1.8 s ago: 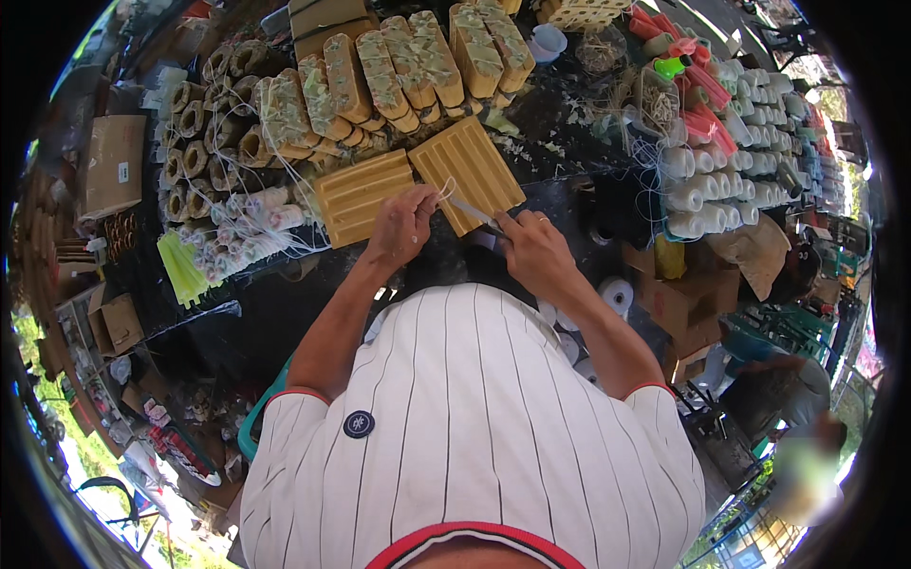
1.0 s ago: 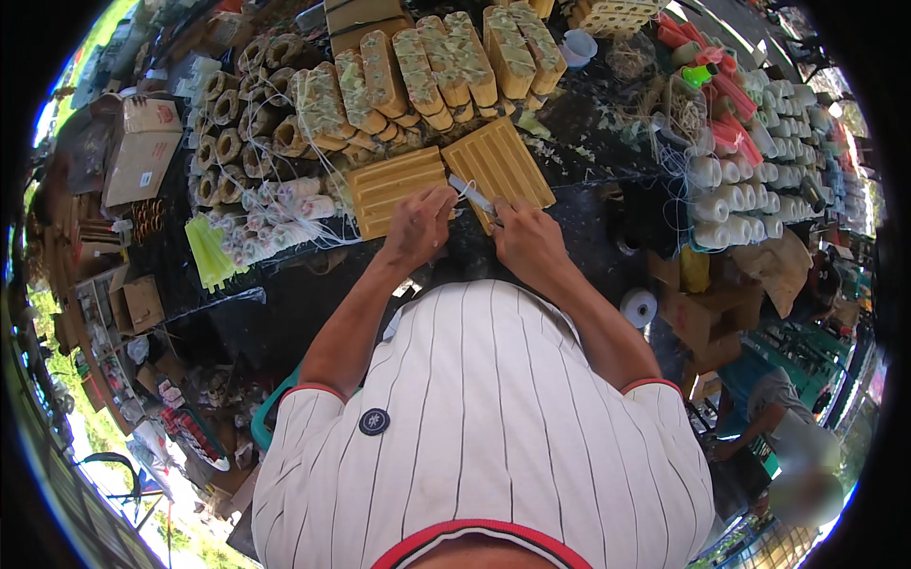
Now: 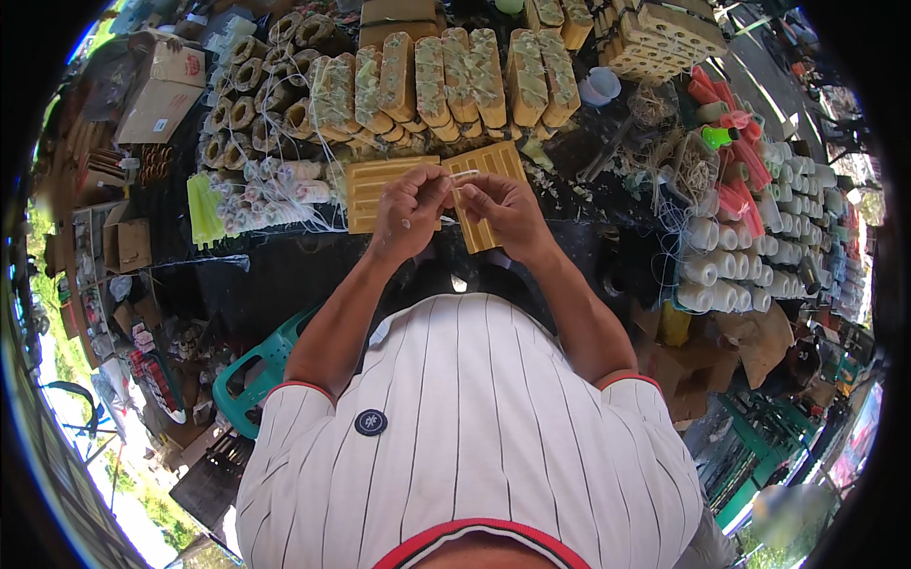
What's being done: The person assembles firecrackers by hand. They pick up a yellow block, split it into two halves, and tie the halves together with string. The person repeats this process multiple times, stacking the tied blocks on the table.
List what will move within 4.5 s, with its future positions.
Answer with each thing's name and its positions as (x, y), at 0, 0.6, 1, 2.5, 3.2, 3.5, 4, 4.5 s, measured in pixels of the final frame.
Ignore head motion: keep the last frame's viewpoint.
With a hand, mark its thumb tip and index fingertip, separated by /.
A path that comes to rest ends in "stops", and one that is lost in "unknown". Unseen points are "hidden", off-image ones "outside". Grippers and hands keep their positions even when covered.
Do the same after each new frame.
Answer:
length of white wick string: (455, 186) (437, 207) (420, 184) (494, 164) (486, 209) (508, 140) (501, 155) (480, 167)
length of white wick string: (463, 174) (330, 124) (299, 107) (388, 160) stops
left hand: (446, 179)/(452, 181) (325, 61)/(329, 64) (258, 95)/(259, 97) (476, 170)/(491, 174) (479, 198)/(492, 202) (507, 145)/(513, 149) (501, 87)/(509, 99) (459, 93)/(467, 94)
right hand: (465, 189)/(456, 190) (562, 351)/(564, 354) (545, 366)/(542, 370) (536, 223)/(536, 229) (506, 229)/(518, 205) (522, 215)/(502, 227) (500, 204)/(489, 223) (521, 215)/(511, 228)

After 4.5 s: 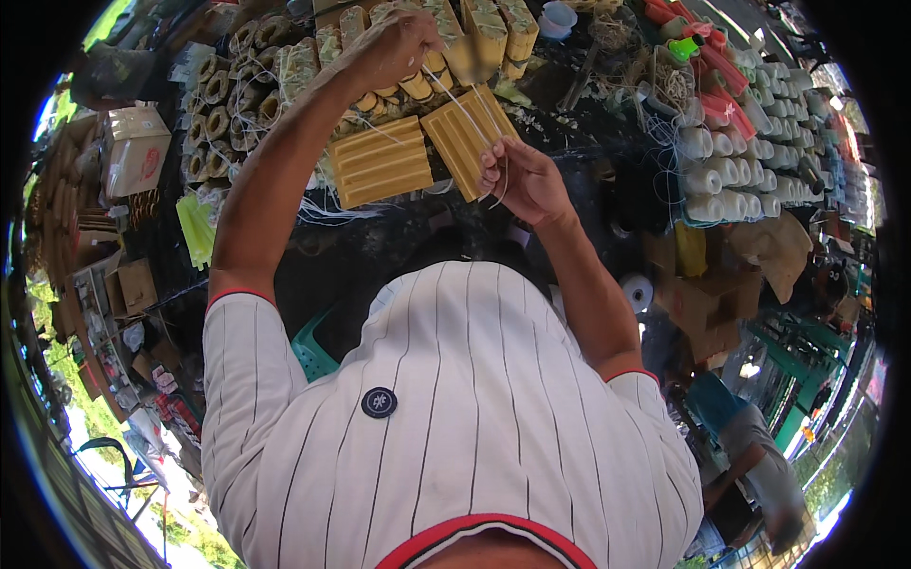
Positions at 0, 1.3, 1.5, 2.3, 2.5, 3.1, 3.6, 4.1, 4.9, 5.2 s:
length of white wick string: (458, 102) (502, 139) (503, 141) (502, 140) stops
left hand: (424, 42)/(432, 41) (458, 110)/(474, 90) (459, 114)/(473, 93) (459, 113)/(476, 91) (459, 112)/(475, 91) (455, 112)/(476, 90) (456, 115)/(477, 93) (453, 117)/(477, 93) (455, 110)/(468, 93) (452, 112)/(450, 94)
right hand: (510, 139)/(502, 152) (533, 178)/(522, 187) (532, 180)/(522, 189) (521, 206)/(520, 206) (519, 206)/(518, 208) (524, 192)/(527, 193) (526, 197)/(529, 193) (530, 196)/(533, 194) (538, 203)/(551, 187) (538, 213)/(548, 197)

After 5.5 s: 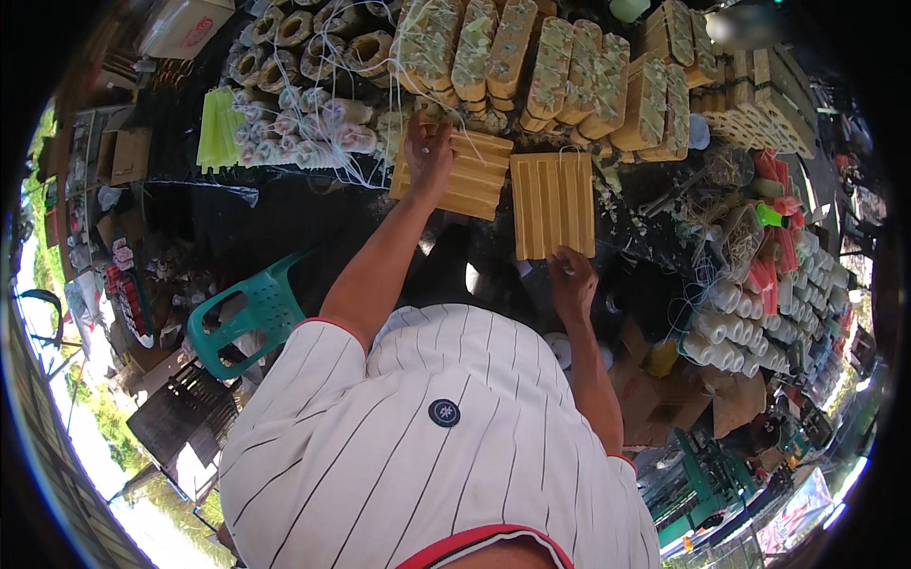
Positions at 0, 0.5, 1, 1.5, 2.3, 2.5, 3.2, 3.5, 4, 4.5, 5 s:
length of white wick string: (441, 114) (429, 112) (506, 239) (647, 304) (542, 227) (537, 217) (537, 207) stops
left hand: (448, 120)/(436, 114) (458, 141)/(454, 130) (495, 281)/(504, 255) (626, 272)/(646, 283) (517, 163)/(528, 157) (507, 169)/(527, 158) (511, 156)/(533, 141) (513, 154)/(535, 141) (511, 155)/(535, 143) (513, 151)/(533, 139) (524, 147)/(529, 134)
right hand: (551, 259)/(559, 251) (516, 223)/(517, 218) (511, 262)/(501, 267) (623, 286)/(606, 291) (560, 275)/(548, 284) (538, 275)/(532, 276) (544, 266)/(544, 265) (541, 264)/(540, 264) (530, 273)/(544, 268) (517, 272)/(521, 269) (519, 269)/(525, 266)

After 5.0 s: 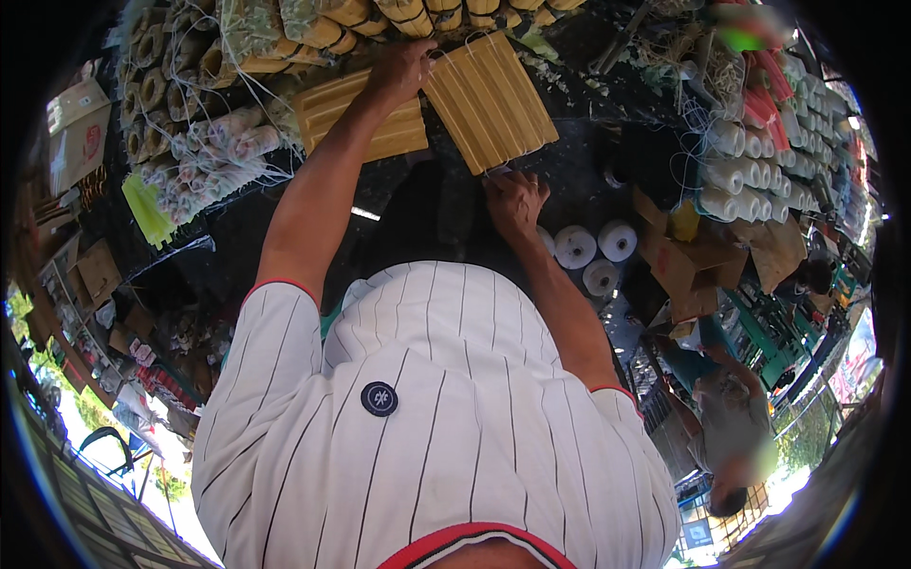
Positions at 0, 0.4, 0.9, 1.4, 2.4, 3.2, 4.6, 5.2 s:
yellow grooved mold half: (359, 118) (359, 118) (359, 118) (349, 120) (278, 168) (273, 196) (490, 109) (487, 102)
left hand: (433, 59)/(432, 43) (448, 53)/(431, 40) (423, 79)/(412, 73) (346, 149)/(341, 145) (296, 206)/(282, 209) (294, 229)/(277, 241) (481, 142)/(459, 143) (481, 133)/(446, 125)
right hand: (488, 183)/(493, 177) (487, 189)/(501, 178) (492, 201)/(502, 189) (394, 160)/(378, 133) (353, 208)/(329, 159) (360, 242)/(330, 189) (525, 95)/(528, 83) (520, 88)/(532, 82)

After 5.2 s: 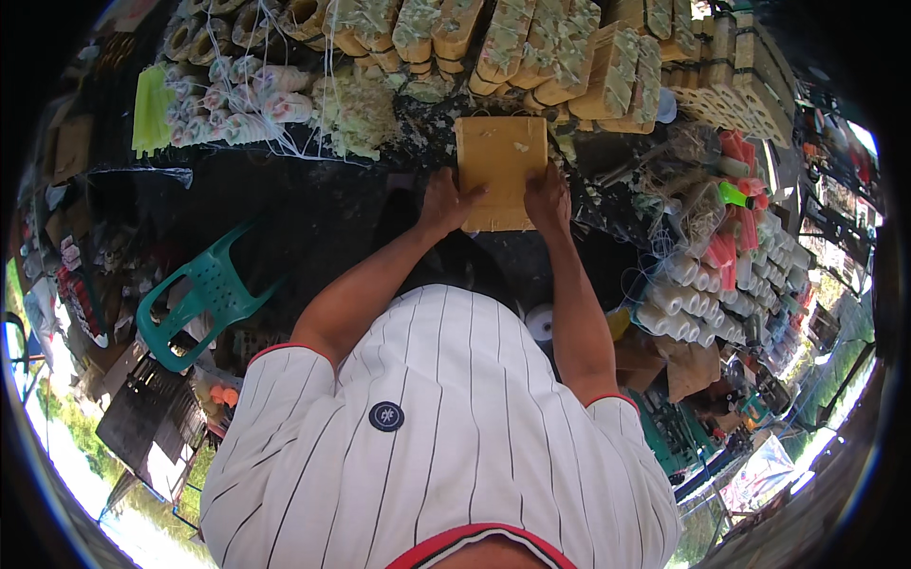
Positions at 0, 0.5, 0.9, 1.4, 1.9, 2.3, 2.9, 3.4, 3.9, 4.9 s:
yellow grooved mold half: (501, 172) (468, 195) (447, 191) (452, 194) (427, 196) (421, 196) (445, 169) (474, 155) (482, 161) (491, 162)
yellow grooved mold half: (501, 176) (466, 193) (444, 192) (447, 193) (418, 190) (412, 190) (439, 157) (480, 144) (490, 151) (496, 151)
length of white wick string: hidden (514, 130) (490, 120) (507, 133) (483, 137) (472, 137) (506, 138) hidden hidden hidden
length of white wick string: hidden (462, 123) (439, 113) (461, 115) (442, 126) (435, 133) (478, 128) hidden hidden hidden
black rubber band: hidden hidden hidden hidden hidden (678, 135) (521, 139) (525, 153) (540, 169) (499, 150)
left hand: (480, 193)/(453, 173) (451, 230)/(433, 178) (447, 215)/(434, 187) (448, 220)/(434, 187) (411, 224)/(396, 192) (400, 230)/(385, 198) (406, 201)/(400, 163) (437, 166)/(452, 133) (447, 172)/(466, 141) (466, 170)/(484, 141)
right hand: (531, 170)/(541, 168) (507, 177)/(495, 182) (482, 158)/(491, 156) (515, 149)/(514, 154) (631, 138)/(638, 136) (683, 128)/(683, 124) (516, 155)/(524, 129) (524, 161)/(528, 154) (544, 172)/(544, 175) (515, 171)/(515, 165)

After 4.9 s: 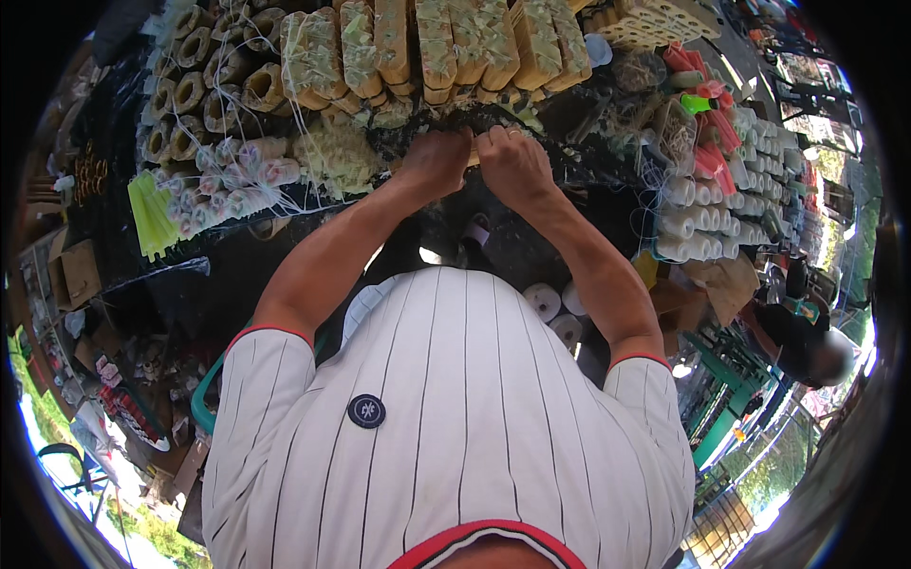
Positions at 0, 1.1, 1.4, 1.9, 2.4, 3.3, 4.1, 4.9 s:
yellow grooved mold half: (470, 158) (469, 210) (471, 218) (409, 226) (397, 194) (453, 147) (430, 155) (446, 165)
yellow grooved mold half: (470, 147) (462, 227) (468, 237) (418, 234) (406, 203) (454, 158) (432, 167) (446, 180)
length of white wick string: hidden (513, 271) (526, 255) hidden hidden hidden hidden hidden
black rubber band: (473, 145) (441, 176) (443, 195) hidden hidden hidden hidden hidden
black rubber band: hidden hidden hidden (604, 93) (496, 145) (498, 148) (485, 140) (475, 172)
left hand: (452, 174)/(457, 142) (464, 223)/(500, 193) (448, 253)/(474, 213) (390, 270)/(385, 234) (376, 236)/(372, 200) (441, 169)/(439, 144) (448, 161)/(449, 138) (430, 185)/(439, 168)
right hand: (492, 157)/(491, 152) (475, 172)/(468, 196) (507, 147)/(515, 152) (600, 93)/(605, 96) (495, 150)/(498, 146) (497, 147)/(493, 147) (494, 144)/(492, 131) (546, 132)/(558, 147)

